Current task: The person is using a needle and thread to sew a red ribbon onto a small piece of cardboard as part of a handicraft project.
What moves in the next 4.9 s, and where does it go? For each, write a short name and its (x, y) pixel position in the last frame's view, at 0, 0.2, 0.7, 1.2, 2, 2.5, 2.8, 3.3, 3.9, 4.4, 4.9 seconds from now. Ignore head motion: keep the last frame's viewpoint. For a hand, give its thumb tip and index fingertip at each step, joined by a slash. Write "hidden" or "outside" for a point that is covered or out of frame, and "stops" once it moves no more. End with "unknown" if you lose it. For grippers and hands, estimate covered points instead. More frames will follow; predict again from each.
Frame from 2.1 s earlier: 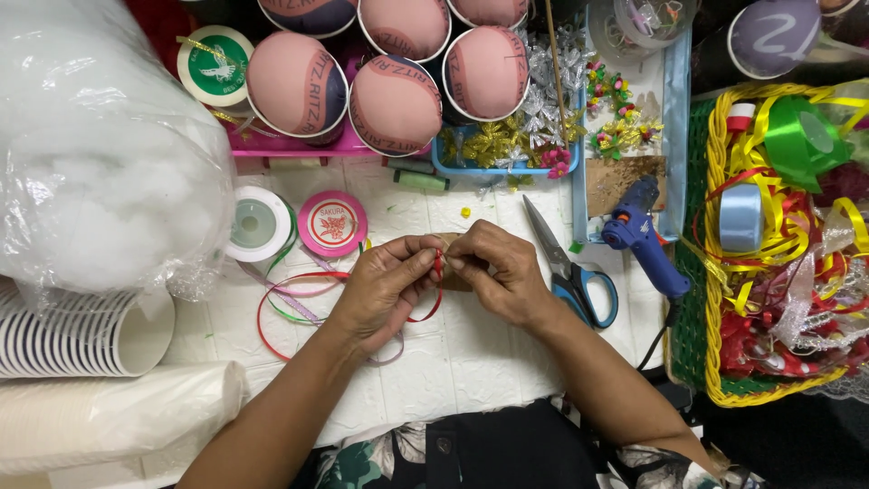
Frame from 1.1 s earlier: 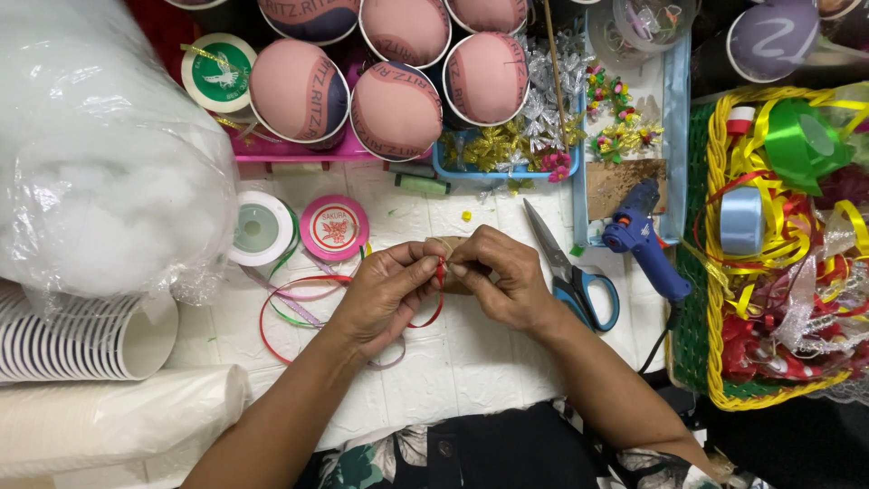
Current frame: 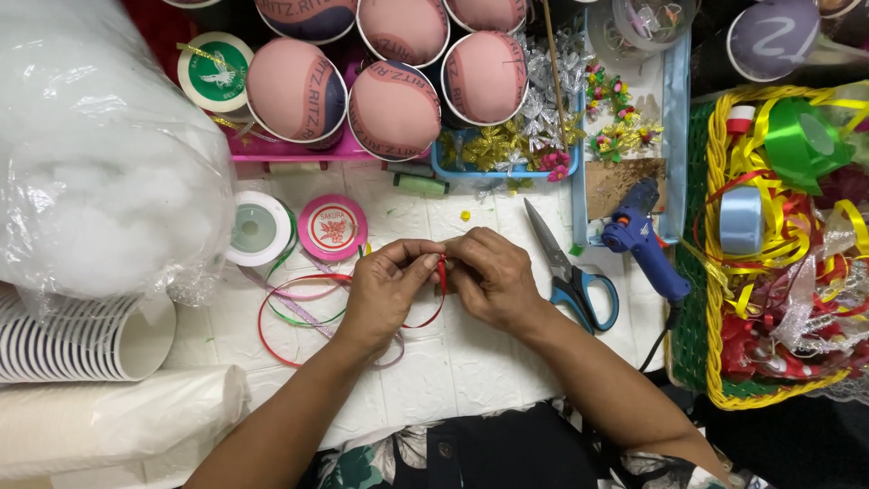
thin red ribbon: (443, 281) (445, 282) (452, 278) (452, 278) (453, 276) (439, 279) (425, 279) stops
needle with thread: (447, 254) hidden hidden hidden hidden (445, 253) (448, 250) (439, 259) (444, 248) (425, 255) (495, 202)
left hand: (433, 257)/(440, 246) (438, 260)/(445, 247) (442, 259)/(451, 246) (440, 261)/(449, 247) (441, 260)/(450, 247) (431, 250)/(439, 239) (420, 249)/(426, 238) (426, 256)/(432, 245) (431, 257)/(434, 240) (424, 258)/(417, 231) (422, 253)/(421, 234)
right hand: (448, 256)/(439, 257) (451, 257)/(441, 260) (457, 253)/(446, 256) (459, 255)/(448, 258) (460, 255)/(451, 255) (452, 254)/(443, 245) (455, 251)/(455, 246) (448, 258)/(439, 266) (461, 250)/(450, 248) (425, 250)/(426, 260) (506, 207)/(501, 204)

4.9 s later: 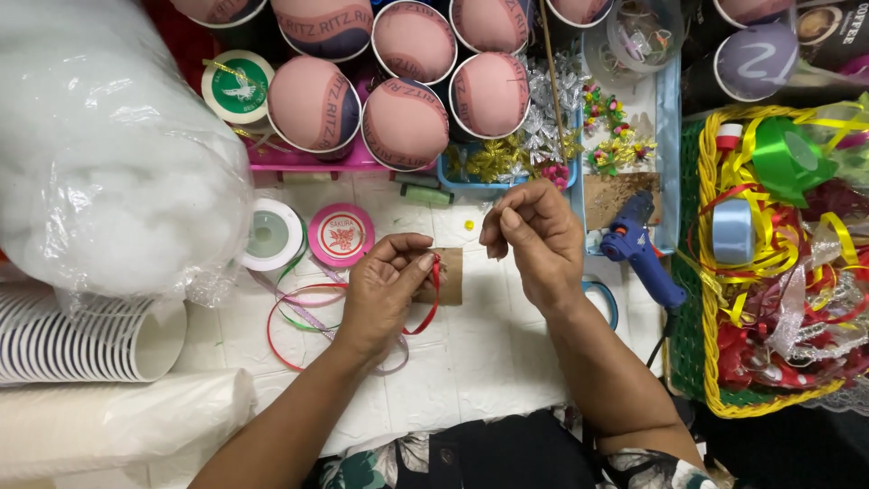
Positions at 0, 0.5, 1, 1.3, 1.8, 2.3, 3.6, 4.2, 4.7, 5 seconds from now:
thin red ribbon: (436, 285) (435, 284) (439, 285) (439, 286) (441, 286) (425, 280) (440, 281) (432, 279) stops
needle with thread: (500, 208) (542, 184) (543, 215) (563, 206) (581, 211) (452, 246) (448, 250) (512, 208) (562, 196) (607, 187)
left hand: (427, 258)/(427, 240) (425, 259)/(425, 242) (433, 263)/(438, 250) (433, 262)/(437, 249) (437, 265)/(442, 253) (416, 258)/(418, 248) (433, 263)/(436, 256) (422, 257)/(427, 246) (411, 249)/(416, 239) (415, 251)/(420, 242)
right hand: (510, 213)/(505, 210) (550, 187)/(548, 183) (549, 220)/(547, 220) (571, 212)/(570, 209) (589, 214)/(591, 215) (467, 239)/(460, 237) (460, 247)/(437, 246) (519, 207)/(508, 213) (579, 206)/(570, 211) (623, 192)/(617, 199)

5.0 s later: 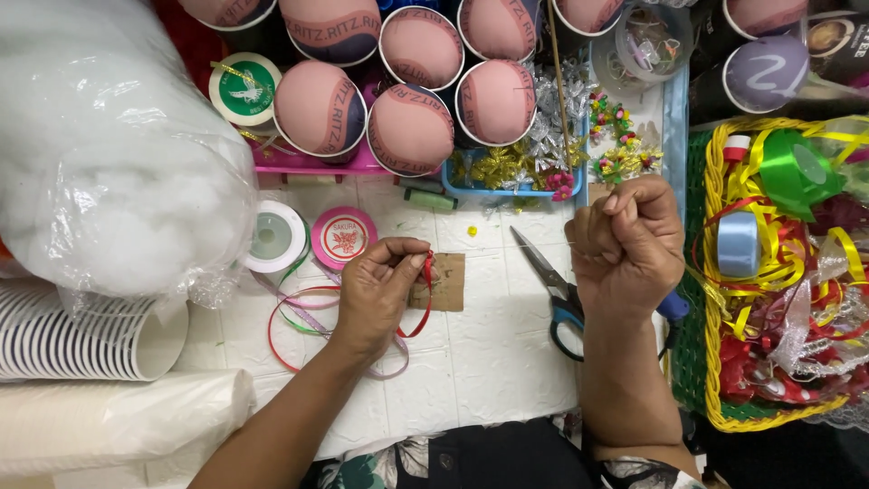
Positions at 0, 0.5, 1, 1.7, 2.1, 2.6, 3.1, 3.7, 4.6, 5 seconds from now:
thin red ribbon: (429, 280) (428, 280) (434, 316) (438, 295) (333, 287) (448, 303) (318, 289) (436, 292) (428, 290) (430, 288)
needle with thread: (611, 197) (611, 187) (594, 200) (513, 252) (543, 248) (560, 231) (613, 209) (622, 199) (465, 261) (457, 270)
left hand: (417, 255)/(422, 246) (421, 255)/(428, 242) (446, 277)/(441, 271) (475, 294)/(467, 256) (458, 285)/(465, 285) (443, 279)/(455, 282) (434, 278)/(451, 279) (433, 270)/(445, 257) (427, 263)/(431, 252) (426, 263)/(434, 253)
right hand: (627, 203)/(621, 209) (626, 193)/(616, 198) (611, 205)/(598, 211) (526, 258)/(512, 262) (555, 255)/(541, 262) (570, 240)/(559, 245) (629, 216)/(619, 226) (640, 208)/(629, 213) (483, 262)/(468, 264) (467, 266)/(461, 273)

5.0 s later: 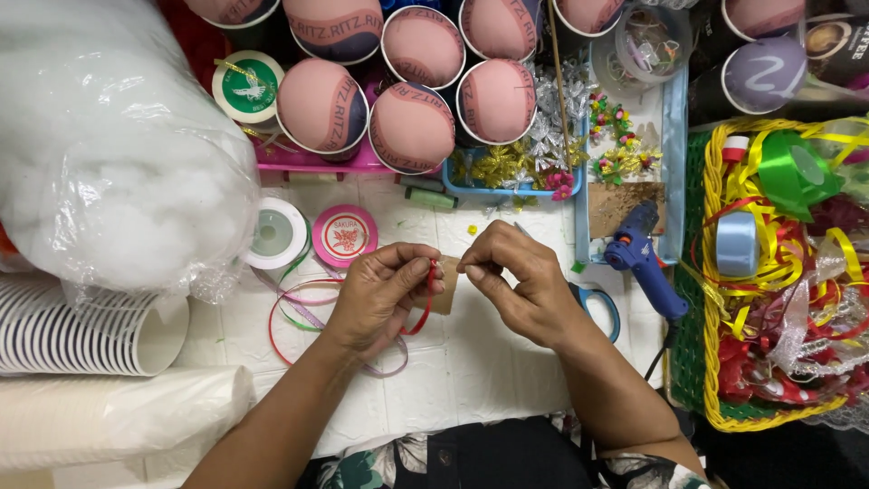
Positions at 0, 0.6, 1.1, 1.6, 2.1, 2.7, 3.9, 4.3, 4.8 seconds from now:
thin red ribbon: (430, 285) (435, 284) (432, 295) (430, 299) (429, 295) (433, 294) (429, 300) (413, 322) (294, 285)
needle with thread: (458, 268) (472, 231) (483, 230) stops
blue-handled scissors: (585, 295) (585, 295) (585, 295) (562, 296) (567, 322) (514, 327) (507, 318) (532, 314) (564, 297)
small red ribbon flower: hidden hidden hidden hidden hidden (446, 262) (448, 263) (447, 235) (449, 241)
left hand: (427, 260)/(435, 251) (426, 263)/(431, 249) (435, 270)/(439, 258) (438, 276)/(442, 258) (433, 275)/(427, 248) (435, 277)/(425, 233) (435, 282)/(429, 232) (423, 276)/(424, 237) (441, 240)/(449, 224)
right hand: (468, 263)/(461, 269) (480, 244)/(469, 237) (570, 290)/(567, 286) (583, 340)/(584, 293) (580, 353)/(585, 330) (538, 359)/(534, 350) (523, 342)/(530, 344) (545, 343)/(549, 343) (573, 331)/(594, 312)

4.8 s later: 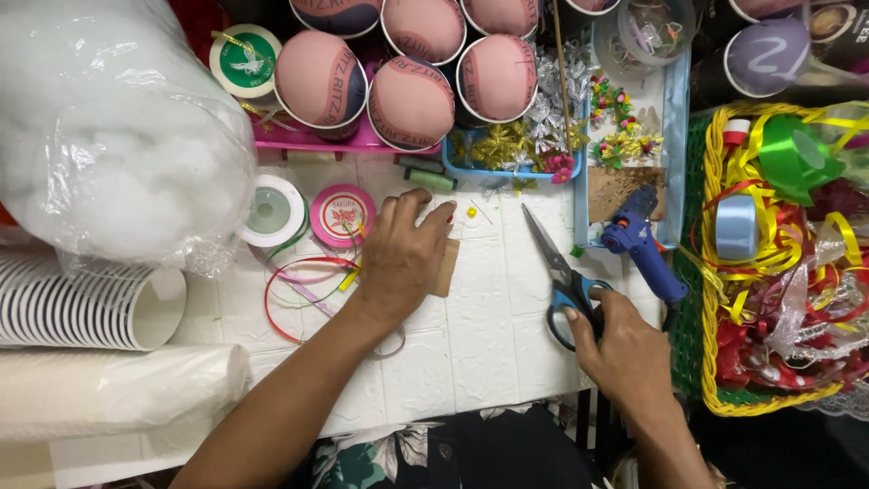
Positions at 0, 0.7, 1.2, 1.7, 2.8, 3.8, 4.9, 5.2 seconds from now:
needle with thread: (482, 213) (482, 213) hidden hidden hidden hidden (463, 226) (442, 238)
small red ribbon flower: (449, 221) (442, 235) (424, 230) (429, 232) (419, 225) (421, 245) (434, 245) (437, 244)
left hand: (442, 220)/(450, 204) (444, 236)/(444, 230) (421, 227)/(417, 219) (421, 231)/(425, 216) (419, 230)/(416, 211) (421, 248)/(431, 221) (430, 246)/(434, 235) (431, 246)/(436, 230)
right hand: (573, 314)/(594, 296) (520, 263)/(513, 230) (437, 231)/(430, 241) (451, 230)/(448, 243) (474, 226)/(470, 235) (554, 258)/(500, 197) (457, 229)/(445, 217) (444, 235)/(444, 241)

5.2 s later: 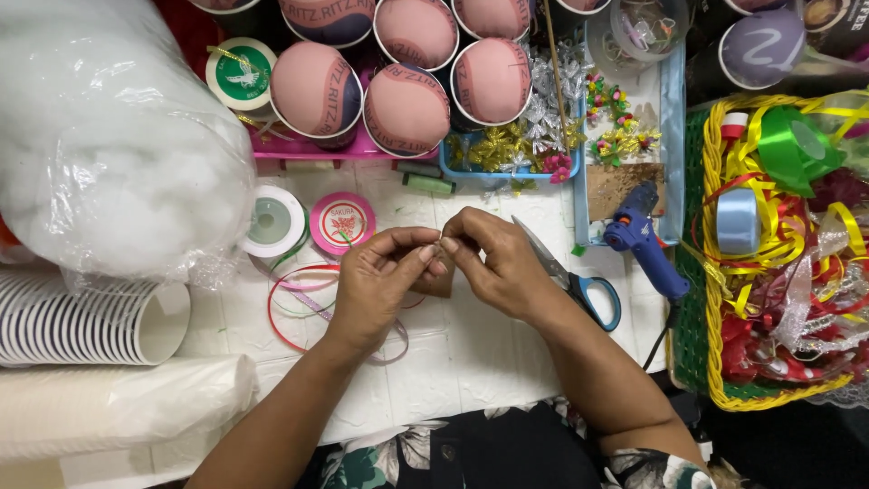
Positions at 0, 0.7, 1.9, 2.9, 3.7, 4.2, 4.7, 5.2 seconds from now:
small red ribbon flower: (437, 247) (425, 245) stops
left hand: (431, 250)/(436, 234) (417, 249)/(423, 230) (417, 241)/(420, 230) (419, 241)/(416, 233) (419, 246)/(411, 229) (425, 249)/(402, 215) (429, 254)/(397, 213) (424, 246)/(404, 240)

